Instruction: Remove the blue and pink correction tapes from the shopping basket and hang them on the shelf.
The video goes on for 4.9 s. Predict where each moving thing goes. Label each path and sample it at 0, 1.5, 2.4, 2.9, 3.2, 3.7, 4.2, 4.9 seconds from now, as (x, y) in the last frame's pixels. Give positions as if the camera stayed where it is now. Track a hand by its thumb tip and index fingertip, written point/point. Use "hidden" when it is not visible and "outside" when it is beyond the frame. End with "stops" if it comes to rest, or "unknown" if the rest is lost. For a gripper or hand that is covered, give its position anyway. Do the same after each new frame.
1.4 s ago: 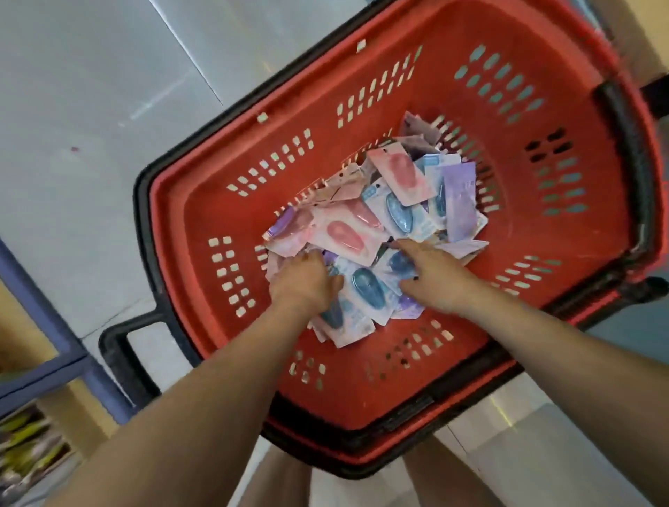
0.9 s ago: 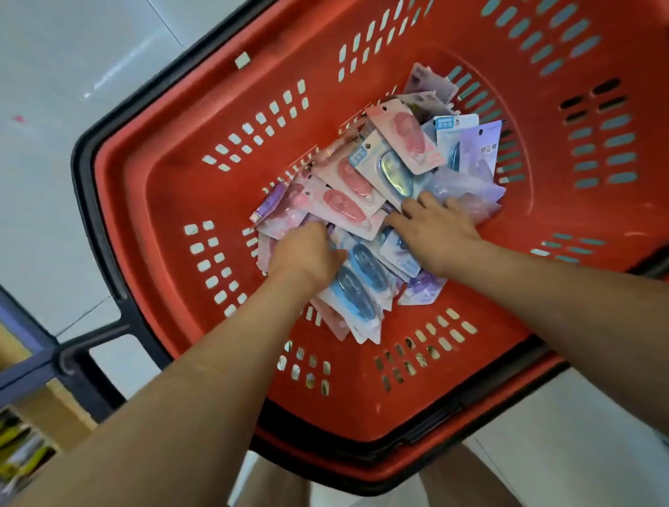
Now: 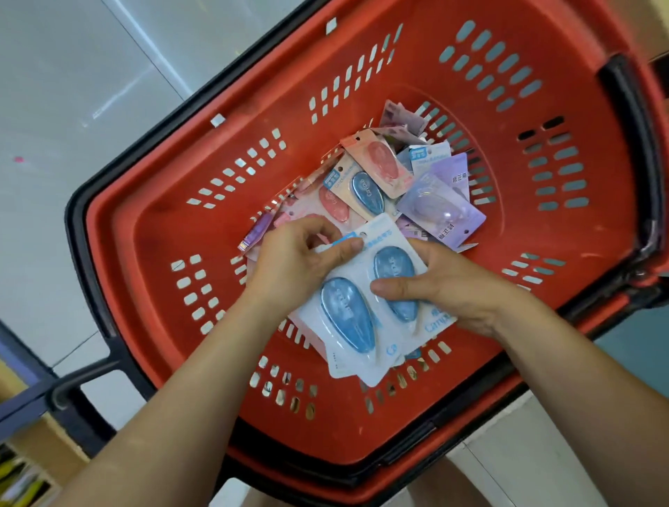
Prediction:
blue correction tape pack: (346, 316) (377, 180) hidden hidden hidden hidden hidden hidden
blue correction tape pack: (374, 368) (439, 237) hidden hidden hidden hidden hidden hidden
blue correction tape pack: (397, 282) (530, 233) hidden hidden hidden hidden hidden hidden
left hand: (366, 242)/(345, 247) (379, 196)/(388, 195) unknown
right hand: (376, 294)/(357, 256) (494, 230)/(502, 213) unknown

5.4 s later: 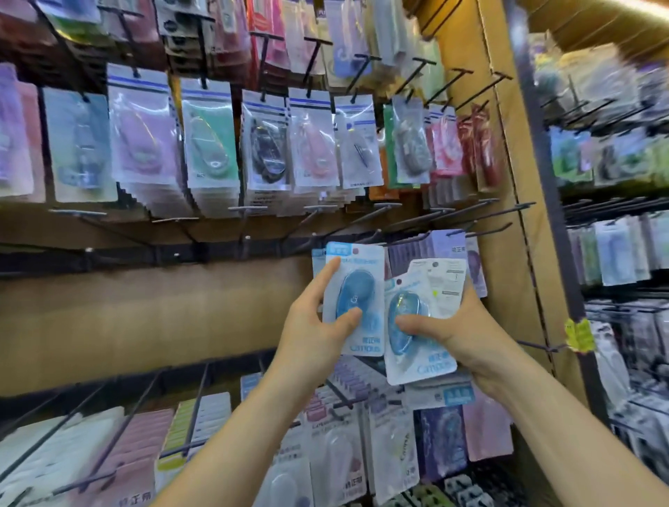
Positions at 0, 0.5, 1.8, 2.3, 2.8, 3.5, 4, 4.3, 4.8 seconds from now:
blue correction tape pack: (354, 298) (418, 271) (445, 269) (445, 269) (445, 269) (445, 269) hidden hidden hidden
blue correction tape pack: (414, 326) (461, 302) (467, 294) (439, 283) (438, 301) (439, 305) (421, 273) (393, 277) (352, 276)
blue correction tape pack: hidden hidden hidden (458, 317) (459, 317) (457, 303) (456, 299) (453, 300) (443, 307)
blue correction tape pack: (439, 393) (474, 359) (461, 362) (458, 368) (469, 367) (464, 360) (464, 355) (465, 354) (455, 350)
pink correction tape pack: (441, 284) (462, 268) (462, 263) (409, 246) (434, 264) (436, 262) (427, 285) (419, 293) (411, 294)
left hand: (358, 307)/(339, 255) (397, 284)/(368, 234) (421, 302)/(425, 304) (407, 291)/(406, 281) (402, 318)/(402, 306) (407, 319)/(386, 277) (398, 278)/(372, 243) (375, 282)/(351, 259) (341, 290)/(331, 258)
right hand: (388, 327)/(413, 283) (425, 308)/(436, 263) (453, 282)/(436, 265) (456, 289)/(441, 281) (437, 283)/(430, 289) (437, 276)/(435, 292) (431, 278)/(431, 287) (425, 281)/(423, 288) (421, 281)/(421, 293)

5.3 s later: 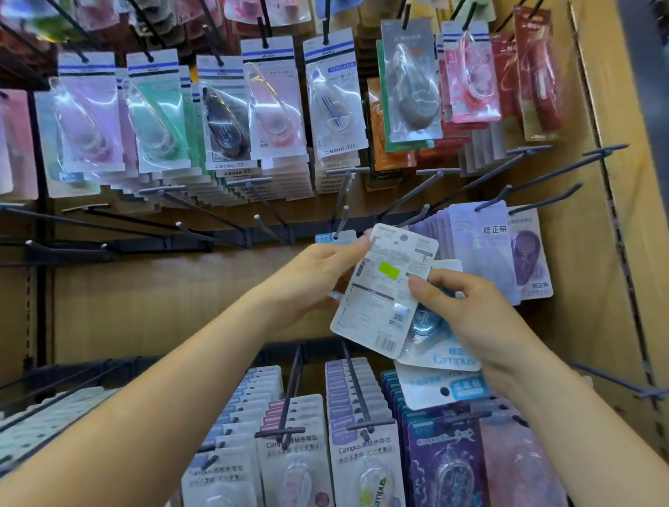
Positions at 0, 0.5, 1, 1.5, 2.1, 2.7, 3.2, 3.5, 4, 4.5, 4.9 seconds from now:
blue correction tape pack: (437, 322) (412, 308) (427, 313) (399, 312) (394, 298) (328, 272) (338, 269) (331, 270) (329, 269) (352, 255) (352, 255)
blue correction tape pack: (439, 384) (416, 373) (428, 375) (428, 397) (414, 385) (385, 365) (405, 375) (394, 368) (416, 341) (400, 329) (372, 361)
pink correction tape pack: (384, 290) (379, 268) (369, 305) (317, 301) (332, 326) (299, 311) (305, 275) (303, 277) (305, 282) (294, 285) (313, 281)
left hand: (375, 239)/(387, 267) (365, 304)/(379, 256) (376, 329)/(368, 256) (335, 300)/(363, 291) (387, 322)/(378, 334) (338, 286)/(343, 308) (327, 233)/(334, 248) (330, 246)/(329, 257) (325, 258)/(322, 272) (302, 285)/(308, 251) (319, 285)/(299, 228)
right hand: (408, 281)/(402, 296) (403, 249)/(385, 276) (404, 246)/(387, 269) (386, 306)/(442, 217) (388, 298)/(405, 255) (359, 294)/(361, 254) (371, 279)/(356, 289) (360, 280)/(348, 302) (390, 297)/(393, 291) (384, 281)/(381, 285) (332, 297)/(332, 300)

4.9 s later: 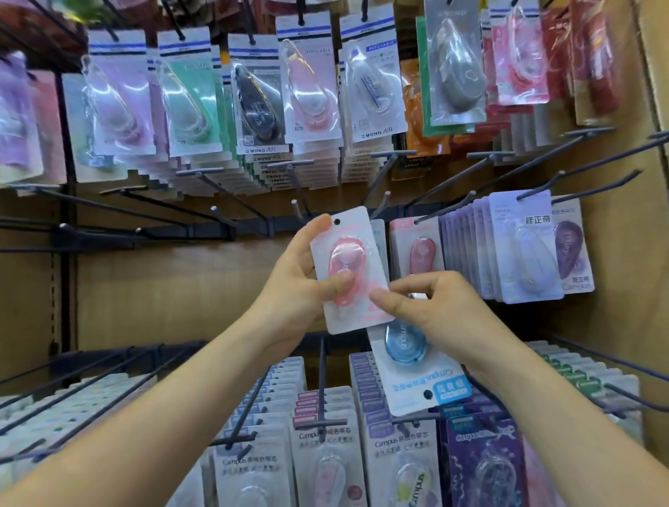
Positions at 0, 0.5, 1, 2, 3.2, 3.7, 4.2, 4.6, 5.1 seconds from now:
blue correction tape pack: (413, 353) (454, 325) (548, 362) (546, 364) (560, 295) (498, 313) (481, 292) (417, 281) (388, 261)
pink correction tape pack: (350, 270) (402, 233) (487, 255) (477, 254) (419, 256) (435, 251) stops
left hand: (356, 274)/(333, 216) (396, 157)/(403, 167) (479, 179)/(482, 182) (477, 187)/(463, 200) (420, 263)/(400, 232) (482, 259)/(478, 256) (457, 318)/(448, 269) (409, 216)/(412, 218) (375, 198)/(378, 200)
right hand: (371, 287)/(369, 290) (424, 269)/(419, 272) (512, 291)/(507, 300) (502, 281)/(504, 308) (589, 261)/(571, 253) (511, 294)/(488, 258) (510, 271)/(529, 226) (454, 263)/(441, 241) (420, 269)/(409, 289)

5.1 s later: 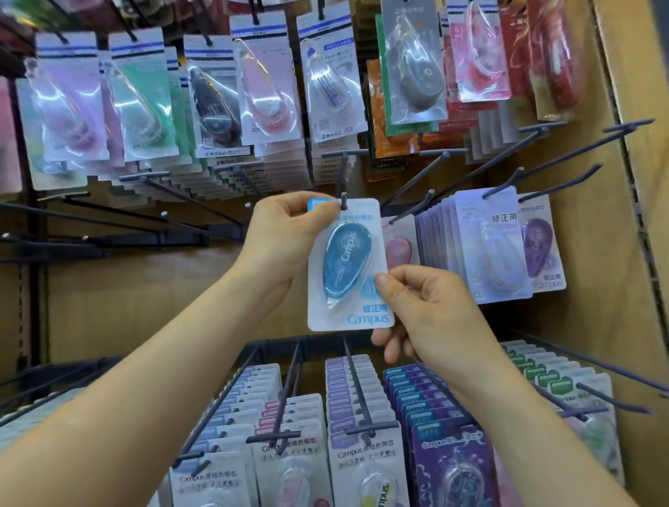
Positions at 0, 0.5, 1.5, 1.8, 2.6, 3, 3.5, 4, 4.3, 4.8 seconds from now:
left hand: (335, 199)/(339, 202) (325, 243)/(329, 249) (281, 302)/(301, 297) (92, 505)/outside unknown
right hand: (378, 271)/(368, 292) (367, 308)/(364, 280) (387, 344)/(374, 345) (197, 447)/(182, 465) unknown

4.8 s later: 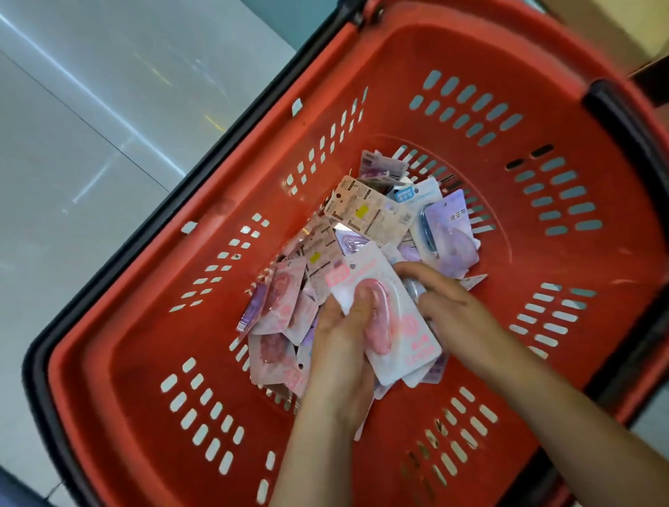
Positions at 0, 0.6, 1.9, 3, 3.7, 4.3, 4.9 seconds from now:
pink correction tape pack: (382, 316) (435, 290) hidden hidden hidden hidden hidden
blue correction tape pack: (415, 293) (463, 254) hidden hidden hidden hidden hidden
left hand: (374, 287)/(377, 275) (335, 265)/(312, 249) unknown
right hand: (398, 302)/(378, 278) (417, 297)/(446, 207) unknown

